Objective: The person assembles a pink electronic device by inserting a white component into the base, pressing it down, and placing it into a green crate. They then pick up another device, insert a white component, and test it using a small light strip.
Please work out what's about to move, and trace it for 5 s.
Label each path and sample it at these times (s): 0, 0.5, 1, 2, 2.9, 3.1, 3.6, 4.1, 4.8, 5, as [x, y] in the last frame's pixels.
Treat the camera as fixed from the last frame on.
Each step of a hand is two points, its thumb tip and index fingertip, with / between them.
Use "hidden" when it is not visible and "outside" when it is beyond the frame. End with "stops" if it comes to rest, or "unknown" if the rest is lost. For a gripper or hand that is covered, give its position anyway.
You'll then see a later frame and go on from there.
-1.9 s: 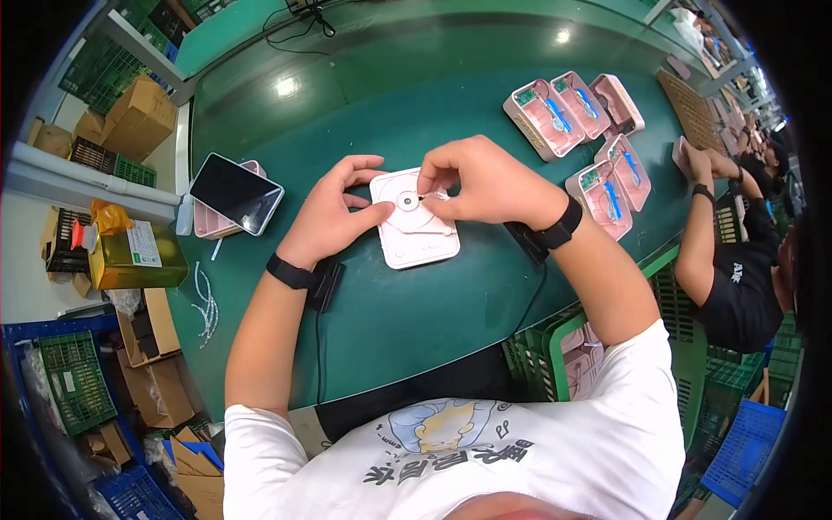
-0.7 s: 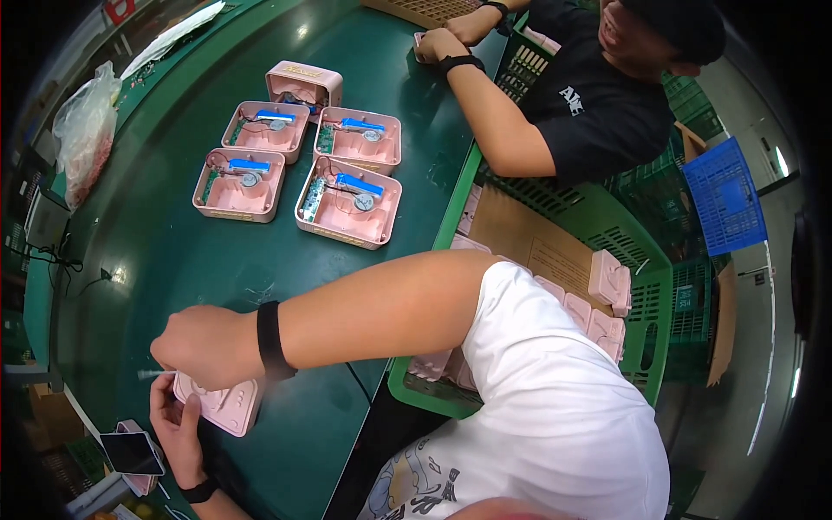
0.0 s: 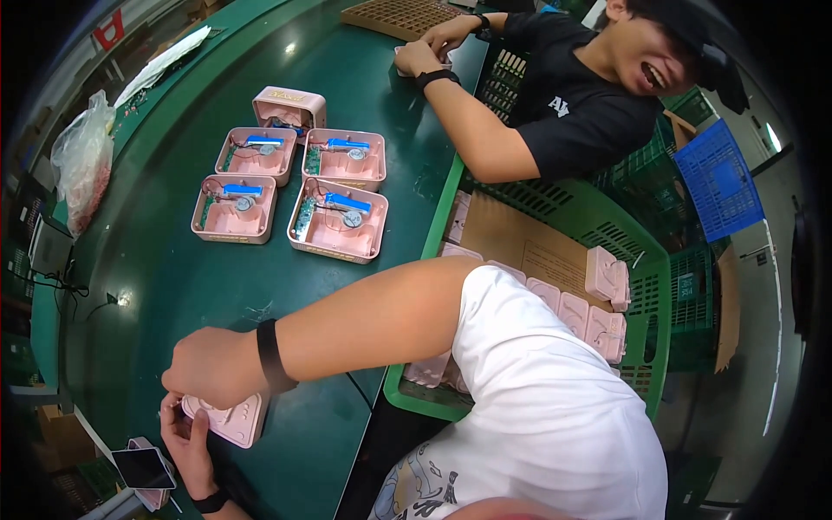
pink electronic device housing: [231, 413] [234, 417] [235, 420] [238, 410] [216, 431] [192, 408] [240, 406] [239, 410] [242, 399] [244, 401]
left hand: [199, 412]/[181, 387] [190, 406]/[179, 396] [194, 412]/[189, 415] [207, 399]/[199, 383] [189, 397]/[187, 387] [194, 397]/[190, 386] [200, 397]/[199, 396] [206, 403]/[198, 397] [215, 406]/[197, 401] [217, 401]/[197, 401]
right hand: [209, 396]/[197, 391] [209, 397]/[204, 395] [219, 407]/[207, 401] [212, 393]/[198, 399] [224, 431]/[214, 418] [222, 429]/[216, 419] [224, 397]/[223, 386] [218, 395]/[208, 385] [225, 407]/[217, 385] [226, 411]/[219, 384]

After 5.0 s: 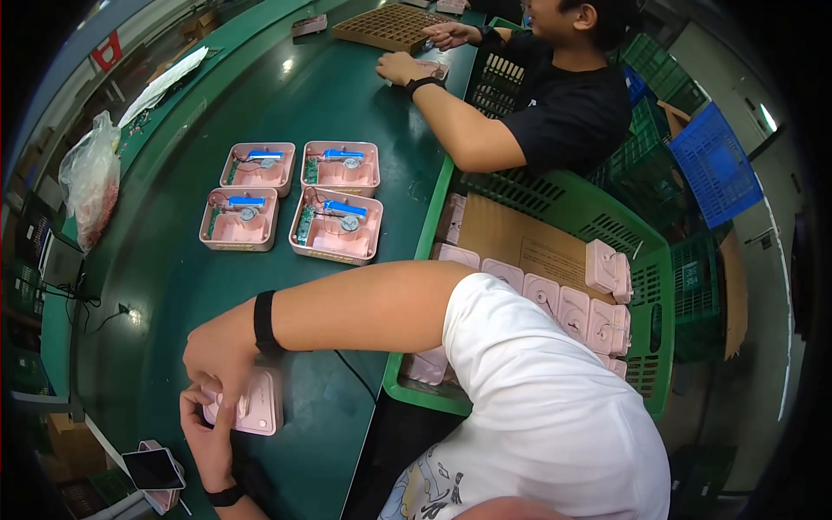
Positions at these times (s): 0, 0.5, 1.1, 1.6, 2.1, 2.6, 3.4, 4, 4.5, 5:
pink electronic device housing: [252, 402] [250, 400] [241, 401] [219, 378] [218, 378] [215, 376] [222, 377] [222, 417] [232, 421] [240, 406]
left hand: [226, 402]/[207, 403] [228, 400]/[207, 401] [216, 393]/[209, 385] [251, 400]/[203, 372] [245, 398]/[202, 372] [228, 401]/[207, 384] [224, 396]/[215, 394] [217, 405]/[193, 386] [219, 406]/[191, 374] [227, 394]/[198, 367]
right hand: [235, 411]/[228, 386] [235, 410]/[230, 384] [242, 397]/[233, 369] [227, 364]/[218, 348] [220, 367]/[216, 353] [217, 353]/[214, 341] [233, 366]/[225, 352] [231, 404]/[216, 380] [229, 400]/[222, 387] [231, 386]/[226, 382]

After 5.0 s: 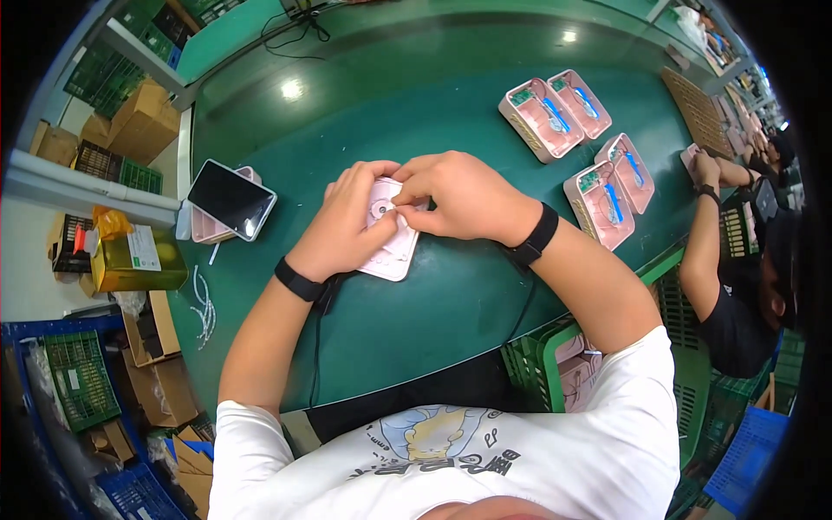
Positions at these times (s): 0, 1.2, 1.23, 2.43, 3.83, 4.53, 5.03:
pink electronic device housing: [389, 234] [369, 248] [372, 246] [472, 129] [571, 107] stops
pink electronic device housing: hidden hidden hidden hidden [590, 299] [595, 294] [632, 285]
pink electronic device housing: hidden hidden hidden hidden [601, 344] [600, 341] [626, 387]
left hand: [393, 215]/[390, 171] [360, 184]/[378, 158] [356, 183]/[373, 157] [362, 171]/[375, 174] [367, 166]/[372, 169] [377, 171]/[379, 173] [368, 180]/[371, 180]
right hand: [407, 214]/[403, 206] [394, 262]/[371, 186] [389, 262]/[369, 186] [472, 150]/[481, 98] [662, 398]/[654, 399] [591, 313]/[604, 318] [654, 337]/[655, 347]

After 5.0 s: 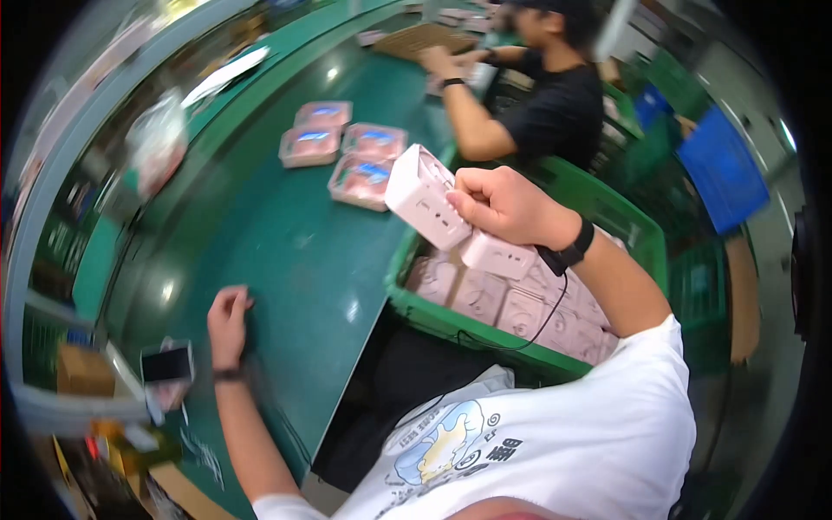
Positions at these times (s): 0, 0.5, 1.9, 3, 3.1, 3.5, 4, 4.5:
pink electronic device housing: [425, 196] [258, 388] [237, 408] [236, 405] [236, 406] [237, 406] [247, 404] [246, 401]
pink electronic device housing: [499, 252] [278, 341] [271, 374] stops
pink electronic device housing: [433, 279] [433, 279] [433, 279] [433, 279] [433, 279] [433, 283] [432, 287] [466, 258]
pink electronic device housing: [478, 296] [478, 296] [478, 296] [477, 293] [477, 292] [485, 278] [482, 293] [511, 295]
left hand: [241, 291]/[245, 291] [247, 382]/[228, 368] [286, 416]/[250, 393] [286, 417]/[250, 394] [284, 418]/[249, 396] [283, 417]/[248, 394] [288, 410]/[250, 391] [286, 407]/[229, 385]
right hand: [451, 204]/[472, 208] [276, 393]/[273, 372] [465, 282]/[470, 269] [487, 307]/[486, 295] [481, 299]/[481, 285] [455, 305]/[464, 292] [431, 308]/[444, 300] [479, 256]/[484, 270]

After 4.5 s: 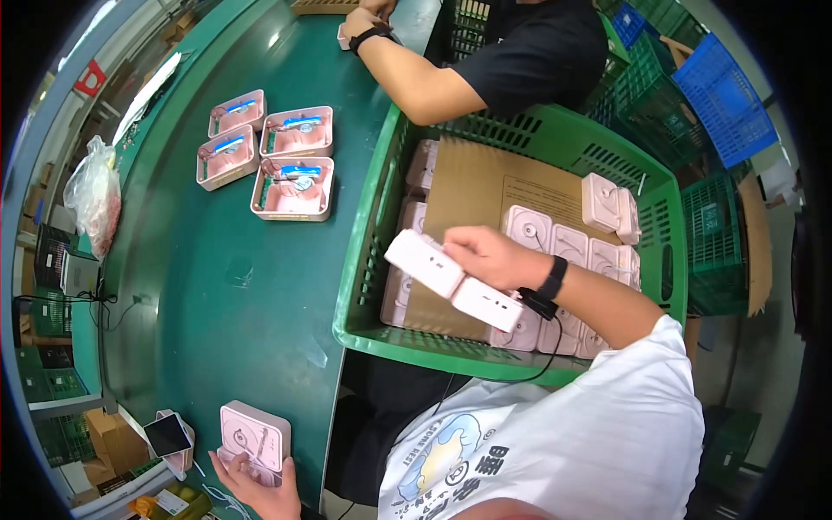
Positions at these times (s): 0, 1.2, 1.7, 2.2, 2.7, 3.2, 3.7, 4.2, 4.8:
pink electronic device housing: [243, 468] [249, 496] [242, 494] stops
pink electronic device housing: [255, 435] [259, 453] [267, 456] stops
pink electronic device housing: [424, 263] [220, 387] [233, 389] [245, 401] stops
pink electronic device housing: [487, 303] [261, 334] [250, 329] [243, 350] [245, 349] [244, 348] [245, 348] [247, 331] [243, 318]
left hand: [282, 459]/[224, 453] [293, 475]/[229, 460] [242, 360]/[199, 318] [256, 371]/[205, 325] [256, 371]/[213, 338] [253, 374]/[206, 331] [253, 394]/[207, 329] [258, 373]/[201, 317] [263, 357]/[201, 314]
right hand: [441, 254]/[451, 268] [236, 384]/[235, 365] [182, 291]/[190, 279] [235, 333]/[225, 333] [223, 348]/[217, 351] [215, 333]/[210, 332] [222, 332]/[217, 334] [221, 313]/[211, 309] [218, 311]/[214, 304]

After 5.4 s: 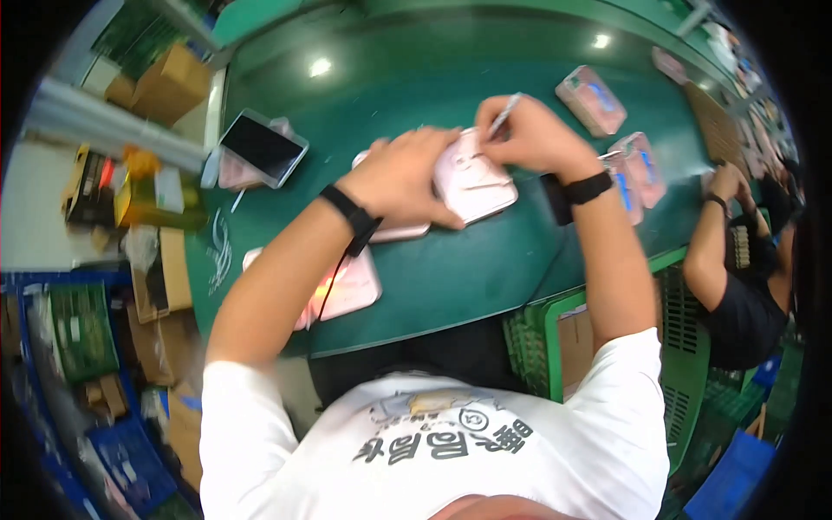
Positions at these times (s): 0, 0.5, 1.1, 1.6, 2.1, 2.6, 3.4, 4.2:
pink electronic device housing: [473, 179] [471, 178] [455, 184] [460, 187] [474, 184] [477, 178] [477, 182] [462, 192]
right hand: [487, 151]/[491, 140] [487, 157]/[495, 143] [456, 153]/[457, 143] [466, 162]/[461, 150] [479, 169]/[478, 154] [493, 160]/[498, 152] [485, 163]/[488, 148] [470, 159]/[465, 145]

